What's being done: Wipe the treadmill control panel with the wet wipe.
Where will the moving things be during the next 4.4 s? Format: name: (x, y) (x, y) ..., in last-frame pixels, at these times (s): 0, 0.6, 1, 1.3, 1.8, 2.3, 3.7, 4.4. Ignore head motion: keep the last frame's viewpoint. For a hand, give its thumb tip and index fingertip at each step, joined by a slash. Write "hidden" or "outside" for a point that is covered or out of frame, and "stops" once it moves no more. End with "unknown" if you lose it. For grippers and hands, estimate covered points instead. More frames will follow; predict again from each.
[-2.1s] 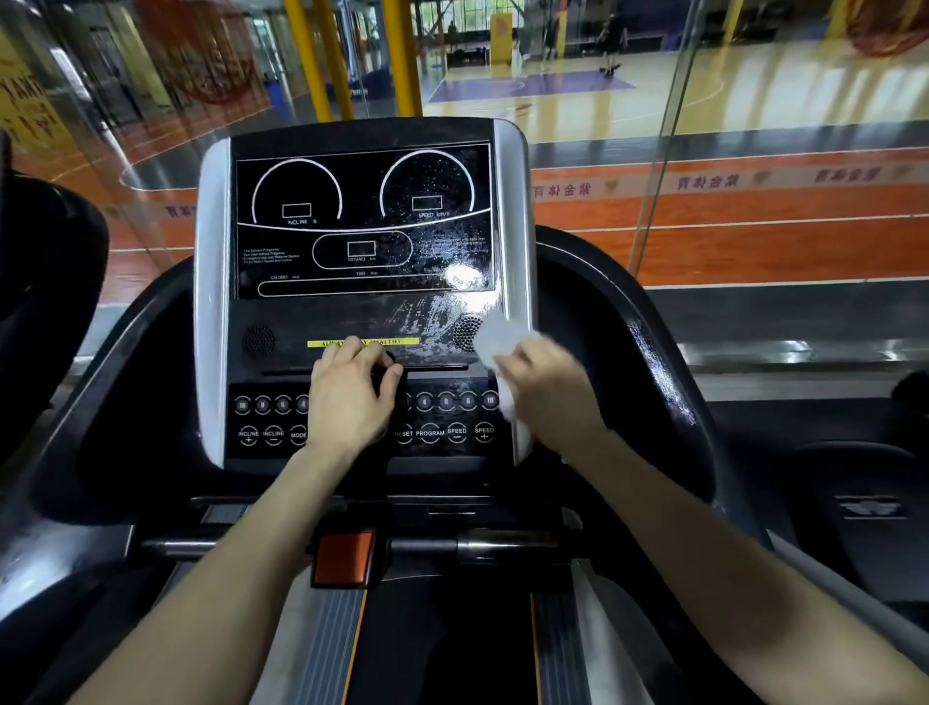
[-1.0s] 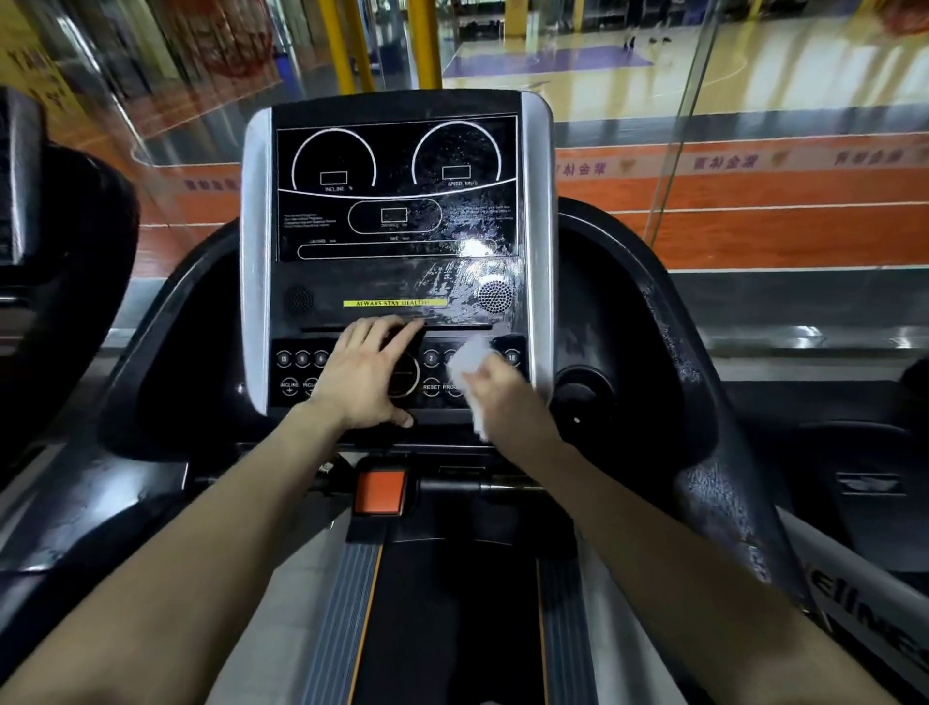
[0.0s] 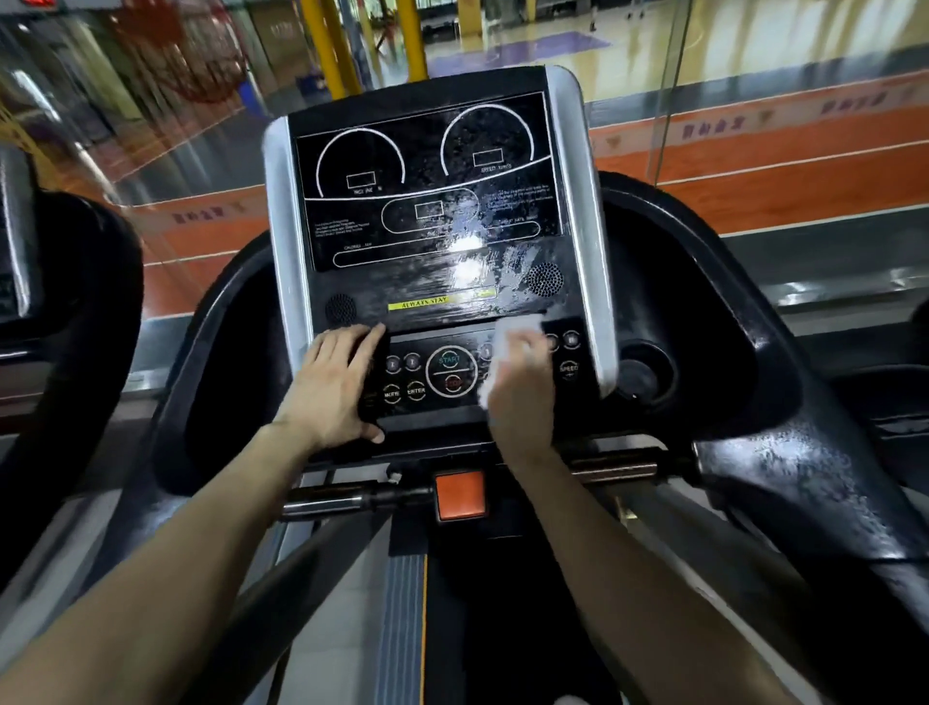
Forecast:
white wet wipe: (511, 336) (353, 374) (318, 371) (491, 354) (478, 349) (302, 418) (256, 201) (271, 330)
left hand: (387, 449)/(377, 322) (314, 461)/(302, 361) (308, 442)/(302, 369) (307, 445)/(303, 372) (292, 439)/(304, 373) (239, 470)/(243, 446) (234, 358)/(229, 294) (231, 338)/(209, 289)
right hand: (512, 378)/(501, 347) (365, 396)/(355, 376) (334, 393)/(334, 375) (474, 383)/(498, 363) (474, 366)/(484, 351) (302, 422)/(290, 411) (261, 203)/(272, 199) (290, 343)/(290, 342)

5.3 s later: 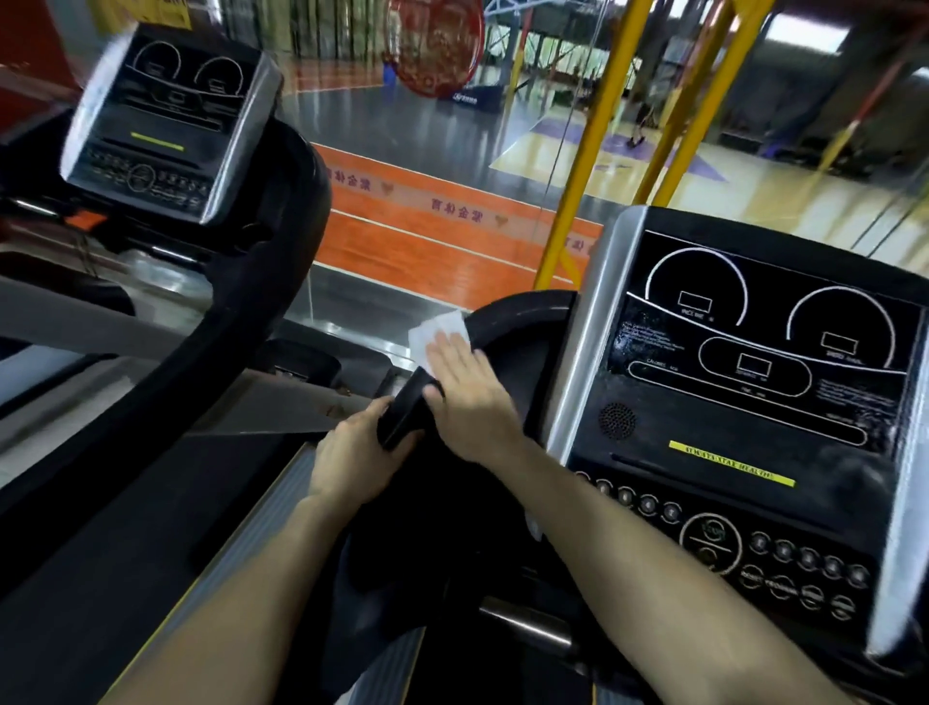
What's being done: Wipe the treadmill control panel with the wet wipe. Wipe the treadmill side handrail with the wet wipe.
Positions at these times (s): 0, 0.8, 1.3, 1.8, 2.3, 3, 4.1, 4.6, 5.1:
white wet wipe: (437, 337) (520, 309) (532, 315) (474, 339) (398, 431) (379, 444) (387, 541) (368, 571) (285, 608)
left hand: (420, 429)/(399, 401) (525, 334)/(506, 302) (536, 323)/(519, 288) (474, 352)/(455, 311) (406, 445)/(374, 403) (396, 453)/(351, 426) (420, 579)/(405, 520) (414, 609)/(387, 555) (337, 637)/(288, 589)
right hand: (438, 387)/(445, 351) (571, 295)/(582, 249) (580, 298)/(583, 264) (583, 303)/(577, 289) (519, 351)/(521, 324) (428, 366)/(426, 333) (385, 430)/(399, 388) (383, 429)/(396, 386) (310, 587)/(294, 553)

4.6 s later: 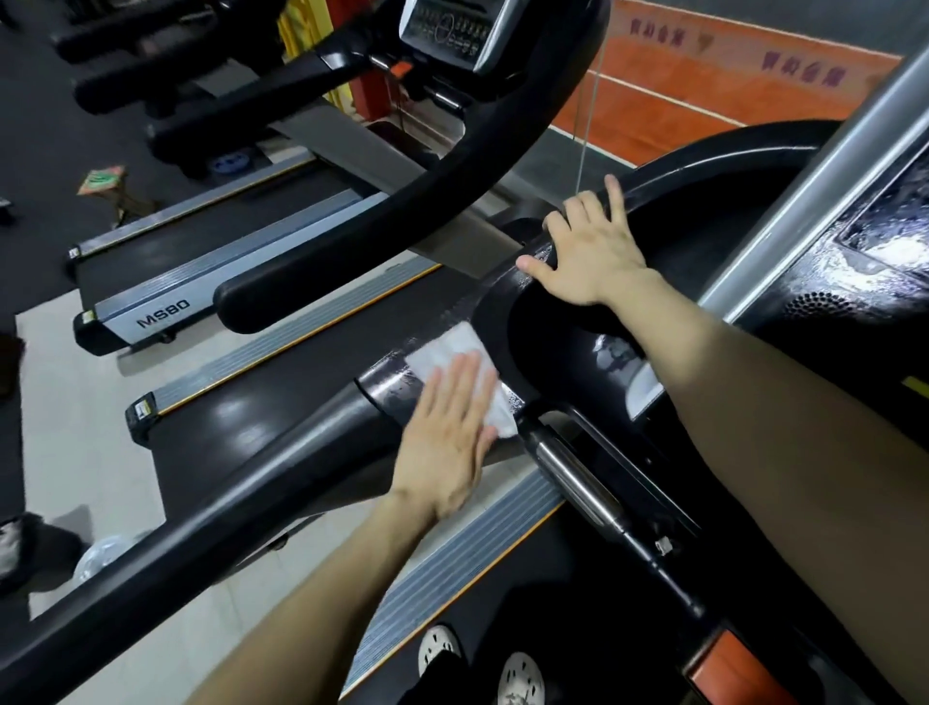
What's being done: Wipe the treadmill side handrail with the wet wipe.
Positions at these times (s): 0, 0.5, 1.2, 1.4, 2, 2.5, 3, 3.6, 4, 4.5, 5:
white wet wipe: (462, 369) (399, 363) (297, 417) (343, 419) (235, 482) (230, 501) (128, 567) (160, 558) (13, 667) outside outside
left hand: (489, 420)/(480, 365) (425, 403)/(404, 351) (297, 478)/(265, 411) (188, 516)/(181, 525) (163, 522)/(165, 541) (98, 559)/(99, 587) (66, 579)/(71, 621) outside/(6, 658) outside/(1, 662) outside outside
right hand: (520, 260)/(559, 232) (418, 357)/(420, 334) (293, 418)/(288, 381) (257, 473)/(287, 429) (251, 479)/(272, 458) (217, 488)/(244, 468) (136, 553)/(153, 551) (151, 530)/(185, 530) outside/(32, 607) outside outside

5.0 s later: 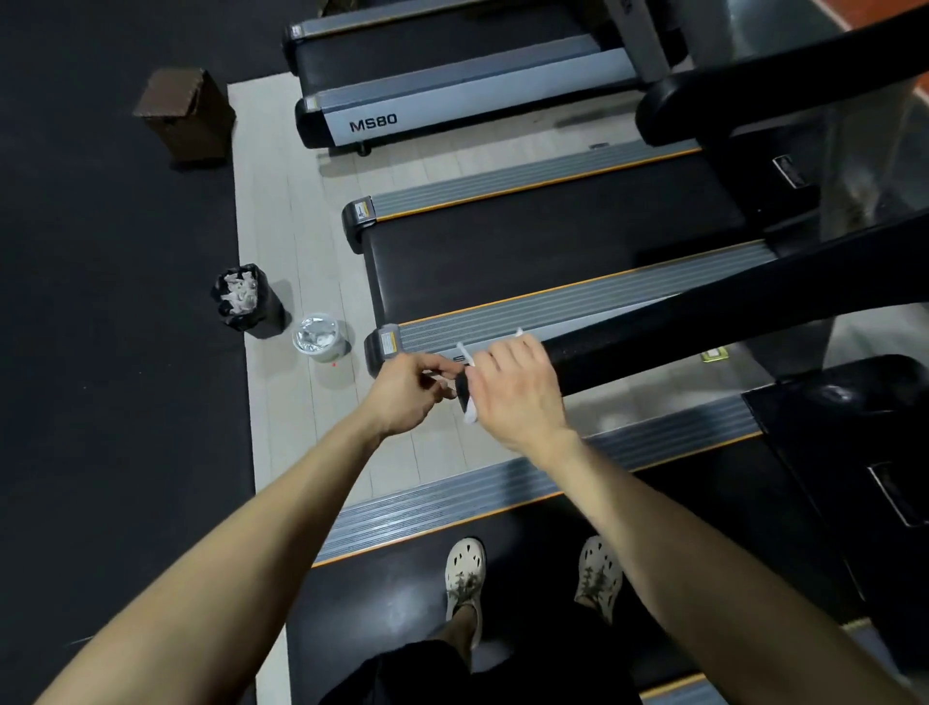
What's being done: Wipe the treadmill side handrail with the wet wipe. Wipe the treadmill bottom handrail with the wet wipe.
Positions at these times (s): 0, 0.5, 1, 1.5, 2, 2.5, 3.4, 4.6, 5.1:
white wet wipe: (470, 378) (413, 424) (727, 416) outside outside outside outside outside outside
left hand: (440, 388)/(459, 378) (401, 424)/(409, 416) (654, 341)/(657, 342) outside outside outside outside outside outside
right hand: (477, 362)/(488, 370) (423, 416)/(439, 423) (784, 387)/(715, 381) outside outside outside outside outside outside

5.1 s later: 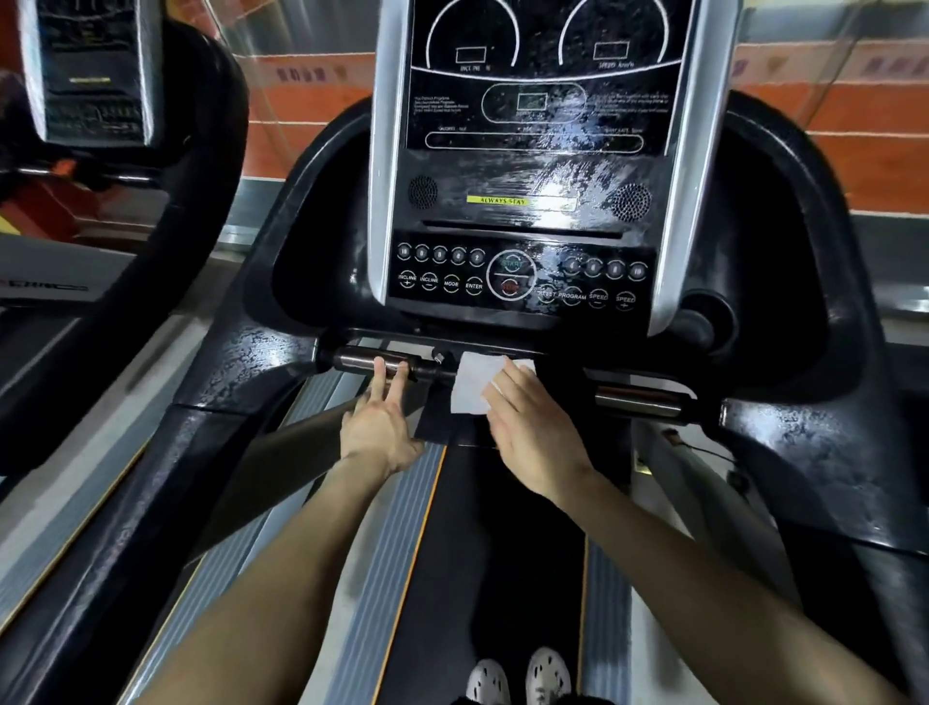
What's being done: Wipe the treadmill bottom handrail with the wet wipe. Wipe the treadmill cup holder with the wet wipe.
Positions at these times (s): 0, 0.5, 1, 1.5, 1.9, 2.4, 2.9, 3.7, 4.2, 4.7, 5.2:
white wet wipe: (482, 382) (537, 377) (533, 380) (568, 373) (545, 372) (577, 375) (650, 377) (668, 386) (677, 398) (513, 372) (343, 336)
left hand: (418, 442)/(400, 360) (471, 426)/(452, 355) (492, 430)/(476, 341) (512, 435)/(488, 350) (495, 437)/(495, 349) (493, 439)/(493, 346) (512, 436)/(489, 348) (589, 451)/(591, 366) (595, 424)/(601, 354) (495, 375)/(496, 366) (275, 361)/(284, 343)
right hand: (498, 410)/(490, 397) (523, 413)/(542, 384) (540, 410)/(542, 377) (574, 424)/(588, 390) (522, 426)/(541, 371) (623, 417)/(607, 379) (645, 430)/(682, 391) (672, 441)/(701, 394) (715, 403)/(694, 378) (524, 346)/(508, 362) (352, 331)/(340, 317)

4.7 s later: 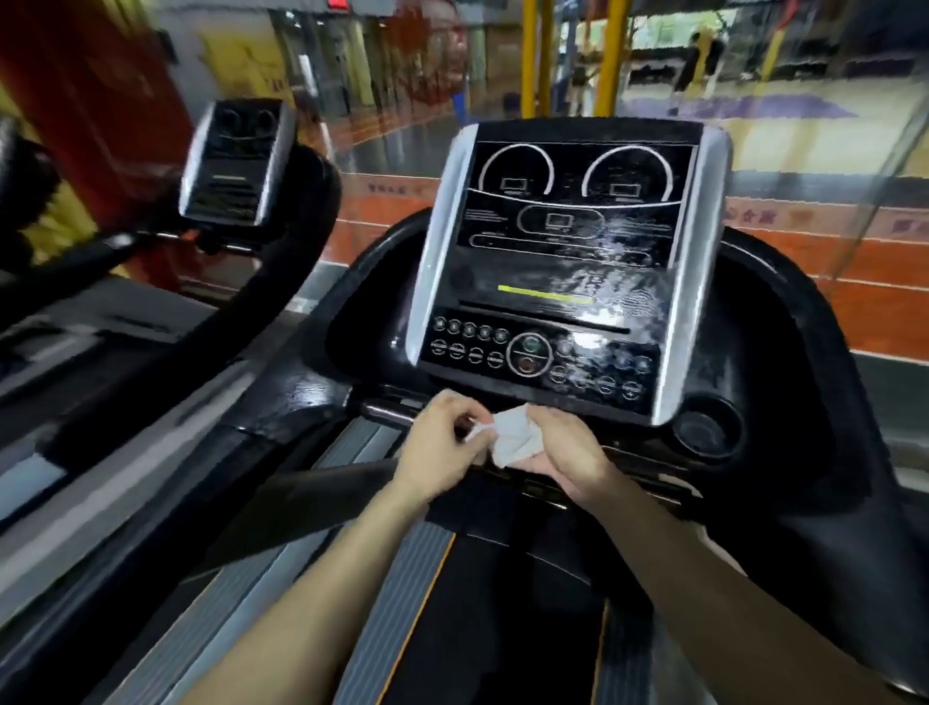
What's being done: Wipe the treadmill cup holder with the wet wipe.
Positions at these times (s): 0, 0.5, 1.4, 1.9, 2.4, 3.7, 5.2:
white wet wipe: (509, 435) (367, 386) (374, 309) (378, 326) (392, 318) (421, 290) (391, 268)
left hand: (492, 435)/(493, 426) (305, 400)/(316, 386) (361, 313)/(366, 308) (365, 357)/(381, 329) (367, 348)/(388, 324) (406, 329)/(417, 293) (371, 298)/(387, 269)
right hand: (522, 413)/(507, 426) (375, 383)/(367, 369) (414, 262)/(421, 253) (410, 253)/(419, 248) (414, 256)/(422, 253) (418, 256)/(426, 220) (412, 270)/(427, 260)

